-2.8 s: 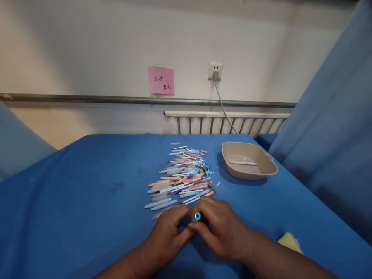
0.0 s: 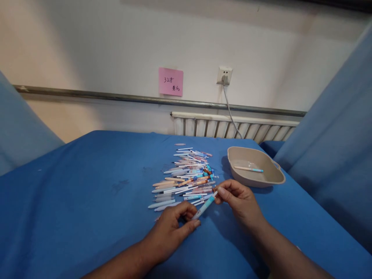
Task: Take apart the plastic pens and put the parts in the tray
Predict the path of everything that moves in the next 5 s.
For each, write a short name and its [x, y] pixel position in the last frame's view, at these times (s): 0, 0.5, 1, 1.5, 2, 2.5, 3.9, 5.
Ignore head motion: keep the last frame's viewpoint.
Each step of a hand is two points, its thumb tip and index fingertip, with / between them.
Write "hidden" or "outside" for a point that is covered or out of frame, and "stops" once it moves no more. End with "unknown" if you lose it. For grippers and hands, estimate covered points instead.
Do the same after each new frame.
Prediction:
small white pen insert: [216, 193] [214, 194] [219, 189] [214, 190] hidden hidden [212, 201] hidden
right hand: [218, 189]/[217, 193] [218, 193]/[218, 198] [223, 184]/[225, 190] [218, 189]/[214, 191] [216, 197]/[214, 201] [218, 201]/[211, 203] [220, 201]/[215, 189] [220, 203]/[213, 192]

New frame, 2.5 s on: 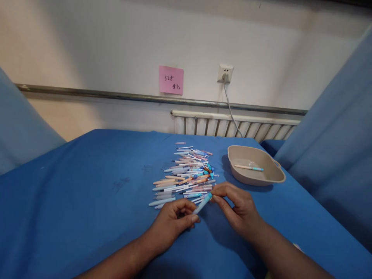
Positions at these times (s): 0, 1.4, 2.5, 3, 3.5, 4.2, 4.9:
short orange pen section: hidden hidden hidden [214, 197] [211, 198] [222, 183] [222, 183]
left hand: [200, 219]/[198, 215] [203, 218]/[202, 216] [202, 219]/[203, 216] [200, 213]/[200, 210] [198, 210]/[196, 207] [200, 214]/[198, 212] [201, 216]/[199, 213]
right hand: [217, 199]/[211, 201] [219, 199]/[214, 187] [219, 201]/[213, 190] [223, 184]/[218, 181] [217, 202]/[211, 202] [224, 178]/[223, 182] [222, 182]/[222, 183]

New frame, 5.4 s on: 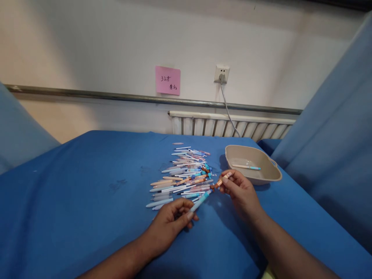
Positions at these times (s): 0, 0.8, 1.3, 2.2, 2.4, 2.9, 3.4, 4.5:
short orange pen section: [221, 181] [208, 214] stops
small white pen insert: hidden hidden [215, 186] [210, 192] [209, 192] hidden hidden hidden
right hand: [221, 178]/[221, 176] [209, 194]/[206, 189] [218, 182]/[217, 186] [215, 191]/[211, 194] [216, 191]/[211, 194] [217, 195]/[209, 197] [214, 193]/[213, 199] [212, 195]/[214, 201]

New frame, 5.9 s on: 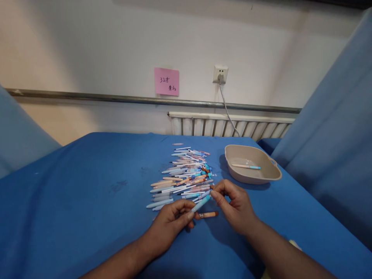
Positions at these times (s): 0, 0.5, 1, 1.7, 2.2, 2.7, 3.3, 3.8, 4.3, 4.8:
light blue pen with turquoise end: [198, 205] [197, 207] [192, 201] [190, 196] [195, 200] [198, 203] [197, 204] [196, 206] stops
left hand: [197, 214]/[199, 212] [196, 214]/[198, 215] [194, 206]/[196, 207] [192, 201]/[193, 201] [196, 208]/[196, 205] [197, 211]/[198, 209] [197, 212]/[198, 210] [197, 213]/[196, 209] [196, 216]/[196, 210] [196, 217]/[197, 211]
right hand: [213, 193]/[216, 202] [211, 195]/[216, 202] [224, 174]/[219, 180] [216, 190]/[210, 189] [215, 181]/[214, 179] [215, 186]/[215, 181] [212, 192]/[213, 184] [213, 190]/[212, 186] [212, 191]/[212, 190] [211, 193]/[217, 197]

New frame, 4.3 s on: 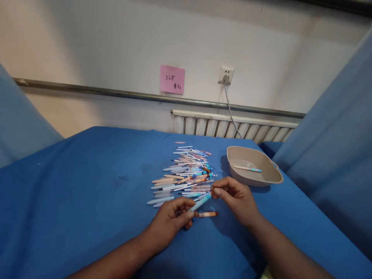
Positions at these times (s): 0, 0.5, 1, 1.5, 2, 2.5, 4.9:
light blue pen with turquoise end: [198, 205] [198, 205] [199, 206] [198, 221] [197, 221] [198, 211] [245, 162]
left hand: [197, 214]/[196, 208] [197, 215]/[198, 209] [198, 217]/[199, 212] [206, 218]/[204, 220] [205, 219]/[204, 223] [203, 211]/[203, 215] [246, 158]/[244, 155]
right hand: [214, 190]/[214, 190] [213, 192]/[218, 197] [212, 190]/[218, 198] [213, 185]/[219, 195] [213, 186]/[218, 196] [222, 180]/[218, 181] unknown

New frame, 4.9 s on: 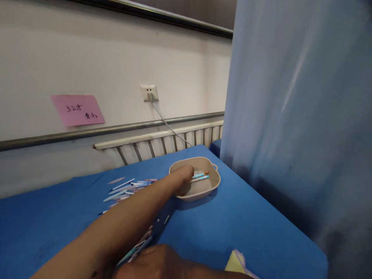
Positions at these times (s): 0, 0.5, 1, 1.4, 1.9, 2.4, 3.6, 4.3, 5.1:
light blue pen with turquoise end: [195, 180] [196, 189] stops
thin white pen refill: hidden hidden outside outside outside outside outside [124, 266] [123, 270]
left hand: [196, 175]/[195, 172] [193, 170]/[193, 168] outside/[93, 269] outside outside outside outside outside outside

